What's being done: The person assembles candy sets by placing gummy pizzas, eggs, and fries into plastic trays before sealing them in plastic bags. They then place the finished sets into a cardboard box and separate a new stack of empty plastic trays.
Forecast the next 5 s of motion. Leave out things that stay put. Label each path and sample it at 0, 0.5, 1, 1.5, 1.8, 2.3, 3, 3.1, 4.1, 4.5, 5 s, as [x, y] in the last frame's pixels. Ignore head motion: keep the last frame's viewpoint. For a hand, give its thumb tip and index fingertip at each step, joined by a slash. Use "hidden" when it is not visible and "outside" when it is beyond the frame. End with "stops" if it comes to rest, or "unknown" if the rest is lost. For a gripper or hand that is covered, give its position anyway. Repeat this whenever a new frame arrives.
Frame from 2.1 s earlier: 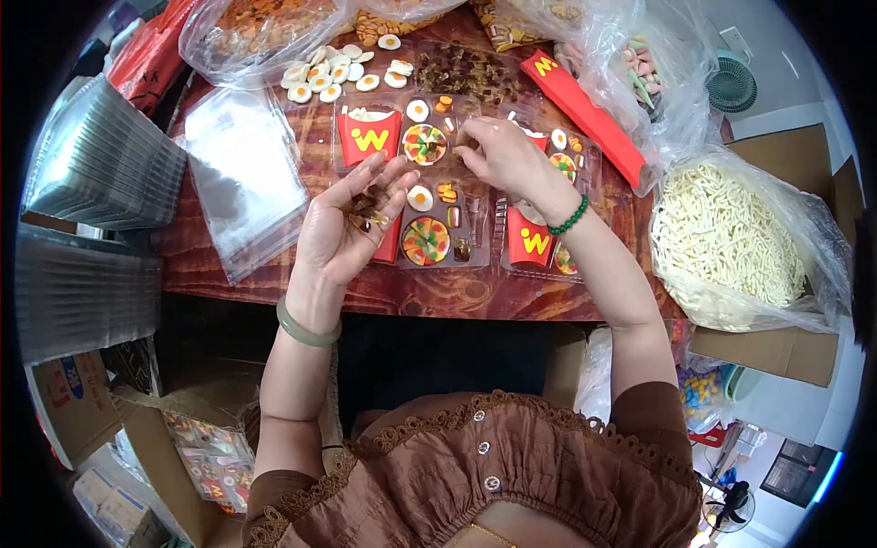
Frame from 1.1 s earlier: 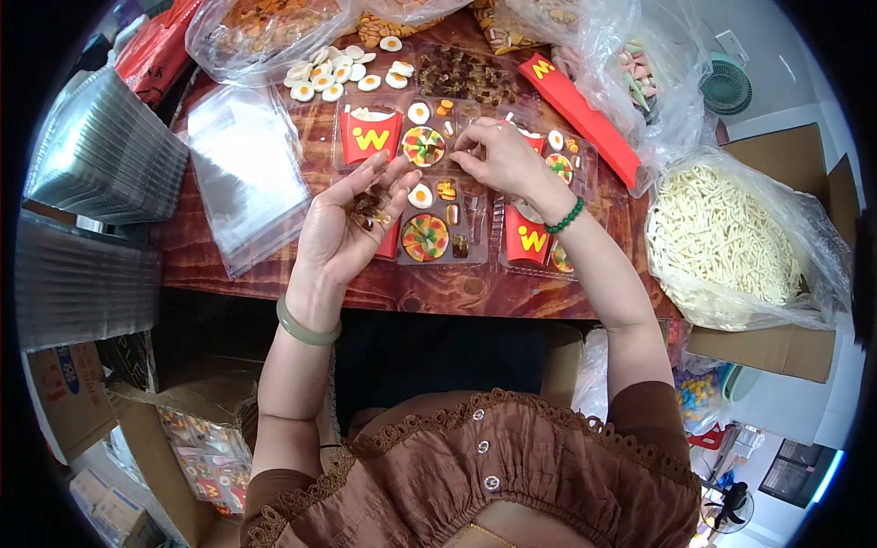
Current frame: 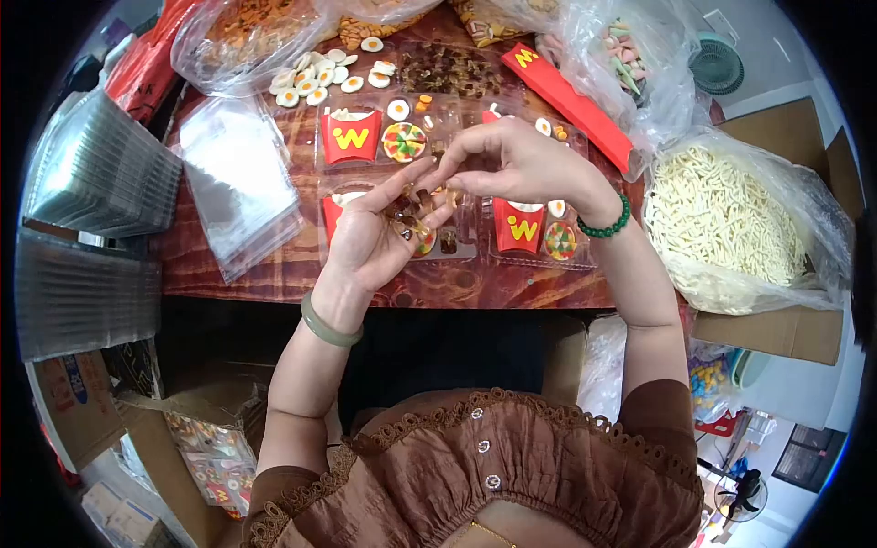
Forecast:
handful of brown cola gummies: [410, 208] [519, 256] [532, 279] [548, 275] [551, 277] [546, 271] [529, 248] [528, 248] [522, 250] [515, 249] [478, 185]
brown cola gummy: [441, 186] [592, 223] [582, 252] hidden hidden hidden [581, 255] stops
brown cola gummy: hidden hidden hidden hidden [564, 265] [577, 233] [569, 169] stops
left hand: [398, 172]/[432, 164] [533, 218]/[553, 220] [546, 246]/[559, 249] [551, 235]/[578, 246] [551, 231]/[580, 246] [574, 232]/[586, 236] [551, 209]/[561, 210] [550, 209]/[560, 209] [546, 212]/[555, 211] [539, 211]/[550, 209] [484, 135]/[507, 142]
right hand: [456, 184]/[445, 177] [598, 229]/[599, 225] [587, 251]/[587, 241] [583, 268]/[582, 253] [577, 277]/[581, 268] [589, 248]/[585, 237] [574, 172]/[576, 168] [575, 170]/[577, 165] [574, 165]/[578, 160] [571, 181]/[575, 174] [571, 177]/[574, 174]

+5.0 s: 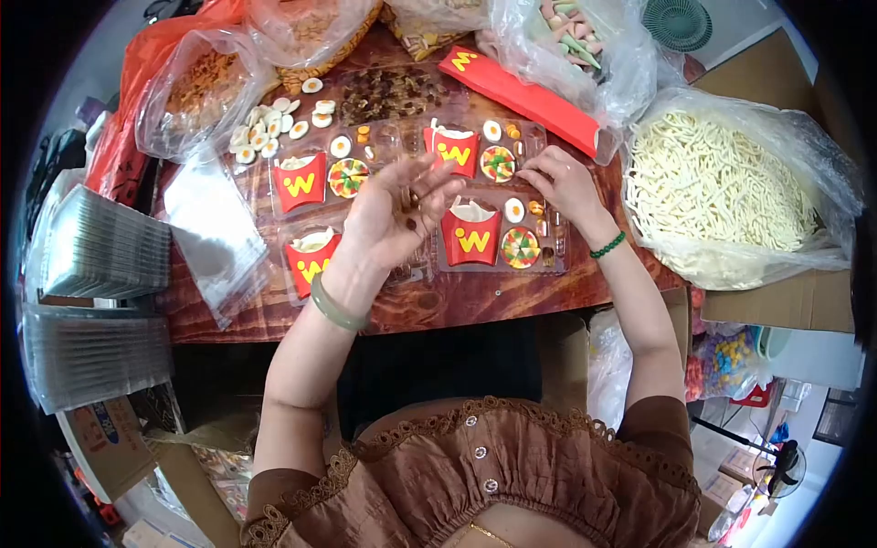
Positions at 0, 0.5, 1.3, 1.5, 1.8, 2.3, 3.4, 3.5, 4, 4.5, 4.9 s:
green ice cream cone candy: hidden hidden hidden hidden hidden hidden hidden hidden [582, 32] [532, 147] [532, 147]
green ice cream cone candy: hidden hidden hidden hidden hidden hidden hidden hidden [590, 45] [580, 131] [565, 209]
pink ice cream cone candy: hidden hidden hidden hidden hidden hidden [560, 7] [521, 15] [385, 109] [400, 130] [391, 129]
pink ice cream cone candy: hidden hidden hidden hidden hidden hidden [550, 21] [513, 33] hidden hidden hidden
left hand: [406, 160]/[432, 160] [387, 31]/[397, 44] [517, 43]/[526, 16] [567, 33]/[574, 1] [566, 19]/outside [566, 22]/[560, 18] [550, 17]/[546, 8] [510, 25]/[506, 16] [381, 133]/[382, 110] [392, 154]/[394, 137] [383, 152]/[387, 135]
right hand: [526, 175]/[530, 171] [572, 162]/[569, 157] [584, 56]/[594, 47] [580, 56]/[597, 43] [581, 53]/[585, 33] [581, 44]/[579, 36] [581, 29]/[578, 33] [580, 32]/[582, 34] [602, 42]/[602, 35] [559, 166]/[553, 151] [560, 240]/[567, 232]

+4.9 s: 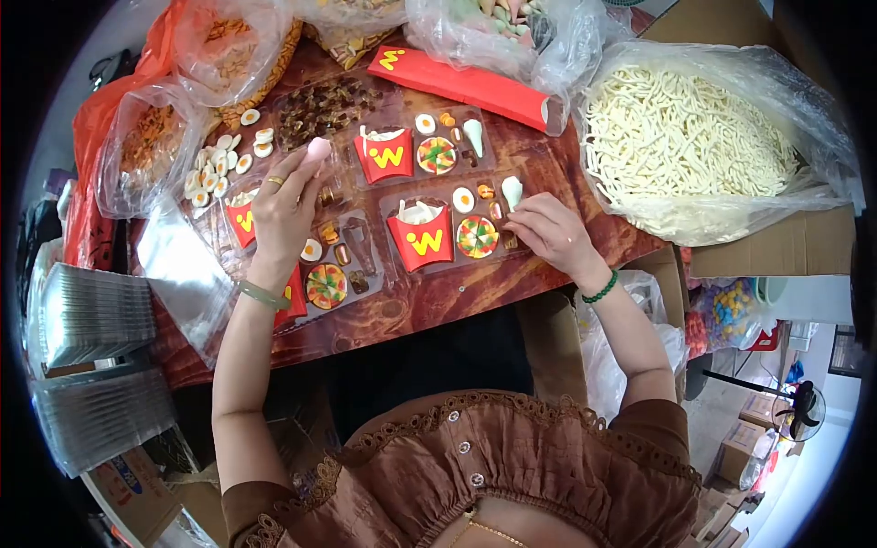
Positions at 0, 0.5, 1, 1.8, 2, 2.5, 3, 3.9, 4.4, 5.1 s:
pink ice cream cone candy: [318, 149] [336, 152] [325, 167] hidden hidden hidden hidden hidden [319, 165] [319, 165]
clear tray filled with candies: [318, 271] [318, 271] [318, 271] [318, 271] [318, 271] [318, 271] [318, 271] [318, 271] [318, 271] [299, 289]
clear plastic tray lid: hidden hidden hidden hidden hidden [46, 333] [42, 334] hidden [273, 308] [290, 294]
left hand: [315, 173]/[314, 156] [333, 184]/[330, 163] [326, 230]/[324, 219] [262, 329]/[248, 325] [166, 342]/[127, 338] [89, 351]/[65, 357] [89, 352]/[68, 353] [87, 378]/[60, 408] [253, 299]/[246, 296] [214, 321]/[206, 314]
right hand: [513, 225]/[519, 216] [483, 227]/[486, 220] [324, 168]/[311, 155] [260, 278]/[259, 261] [101, 324]/[91, 305] [59, 355]/[61, 324] [58, 362]/[60, 321] unknown

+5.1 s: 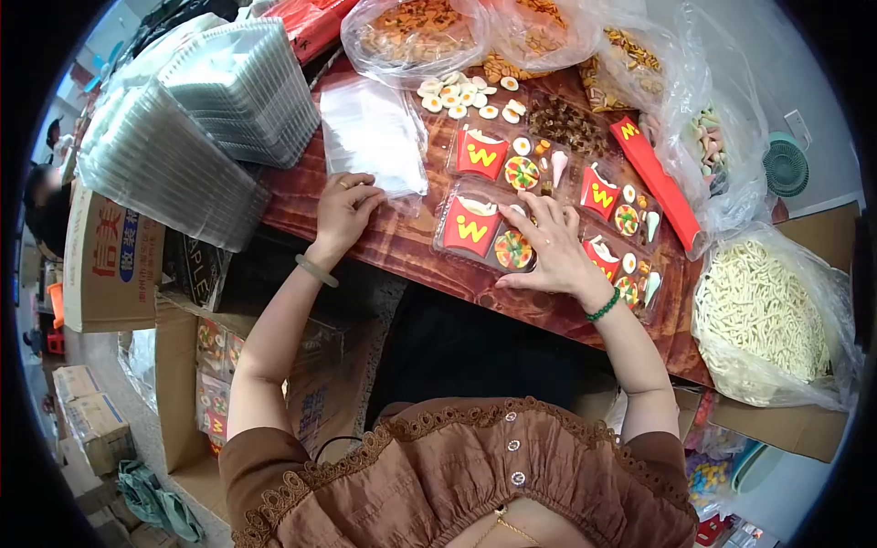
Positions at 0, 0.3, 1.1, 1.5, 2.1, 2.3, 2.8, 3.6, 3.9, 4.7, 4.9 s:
pink ice cream cone candy: hidden hidden hidden hidden hidden hidden hidden [492, 310] [508, 322] [518, 299] [519, 301]
clear tray filled with candies: [500, 236] [493, 245] [482, 241] [476, 248] [466, 245] [462, 242] [436, 241] [445, 311] [503, 366] [503, 338] [502, 339]
clear plastic tray lid: [500, 233] [493, 242] [482, 240] [476, 246] [465, 243] [461, 239] [436, 239] [483, 327] [503, 366] [503, 338] [502, 339]
clear plastic packaging bag: [374, 140] [374, 140] [378, 142] [379, 143] [386, 176] [384, 175] [389, 193] [441, 253] [504, 323] stops
left hand: [380, 201]/[378, 190] [372, 177]/[373, 179] [389, 195]/[379, 188] [398, 204]/[384, 189] [414, 232]/[420, 219] [410, 234]/[409, 220] [424, 235]/[426, 209] [503, 360]/[546, 338] [461, 282]/[472, 266] [491, 251]/[499, 251] [488, 260]/[491, 257]
right hand: [504, 285]/[508, 210] [444, 207]/[429, 153] [478, 282]/[481, 205] [478, 279]/[460, 209] [456, 267]/[460, 184] [454, 267]/[443, 204] [437, 285]/[457, 196] [512, 292]/[531, 271] [536, 286]/[547, 279] [501, 256]/[496, 243] [502, 251]/[498, 241]

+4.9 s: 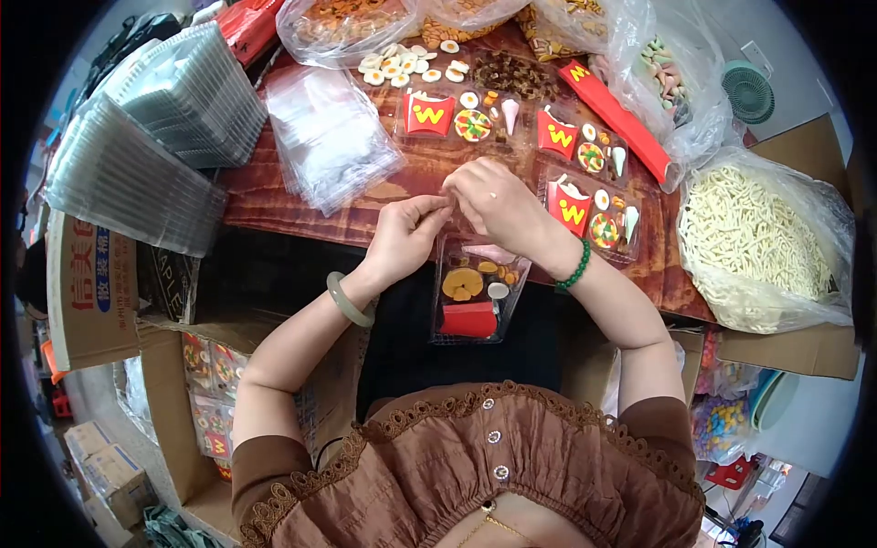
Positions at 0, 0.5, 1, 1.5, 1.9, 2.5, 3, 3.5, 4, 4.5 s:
pink ice cream cone candy: [491, 252] [483, 251] [477, 250] [471, 248] [472, 252] [468, 252] [466, 252] [477, 253] [482, 262] [488, 270]
clear tray filled with candies: [476, 289] [477, 287] [476, 295] [471, 299] [466, 301] [460, 304] [457, 305] [459, 297] [473, 306] [481, 313]
clear plastic tray lid: [476, 289] [477, 287] [476, 295] [471, 299] [466, 301] [460, 304] [457, 305] [459, 297] [473, 306] [481, 313]
clear plastic packaging bag: [477, 277] [473, 277] [470, 280] [472, 279] [472, 281] [472, 283] [472, 283] [473, 281] [471, 297] [469, 300]
left hand: [446, 211]/[451, 208] [442, 246]/[440, 235] [446, 262]/[431, 208] [443, 236]/[438, 222] [445, 236]/[441, 222] [446, 236]/[444, 225] [447, 237]/[444, 225] [445, 242]/[444, 229] [436, 267]/[433, 262] [450, 284]/[453, 259]
right hand: [459, 197]/[453, 187] [518, 235]/[515, 219] [507, 222]/[507, 212] [491, 267]/[495, 257] [497, 260]/[500, 248] [490, 264]/[493, 245] [487, 276]/[496, 266] [603, 357]/[614, 344] [524, 266]/[522, 261] [539, 279]/[535, 258]

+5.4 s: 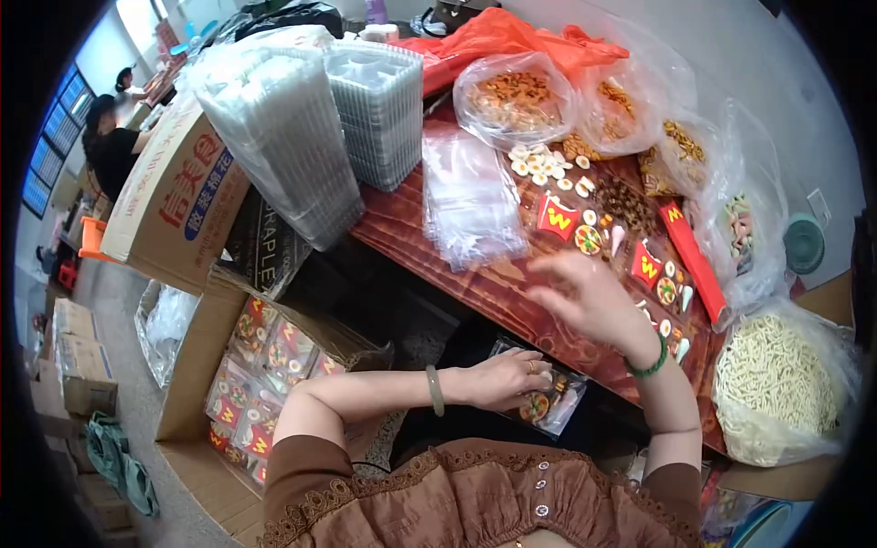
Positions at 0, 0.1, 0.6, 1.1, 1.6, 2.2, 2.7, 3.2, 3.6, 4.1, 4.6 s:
clear tray filled with candies: [541, 393] [528, 379] stops
clear plastic tray lid: [541, 393] [528, 379] stops
clear plastic tray lid: [373, 60] [373, 60] [373, 60] [361, 58] [350, 41] [563, 143] [587, 229] [612, 212] [633, 211] [590, 205] [575, 229]
clear plastic packaging bag: [541, 393] [527, 379] stops
left hand: [529, 404]/[548, 384] [532, 375]/[550, 354] [424, 186]/[427, 160] [397, 127]/[384, 95] [393, 126]/[376, 92] [513, 143]/[515, 136] [573, 200]/[572, 198] [582, 204]/[567, 188] [599, 197]/[607, 199] [579, 205]/[575, 201] [485, 260]/[485, 235]
right hand: [537, 299]/[535, 272] [465, 170]/[462, 149] [351, 82]/[375, 78] [362, 85]/[374, 74] [370, 69]/[374, 69] [640, 155]/[630, 148] [627, 224]/[623, 217] [661, 236]/[659, 243] [690, 218]/[682, 227] [602, 246]/[622, 173] [578, 268]/[582, 204]

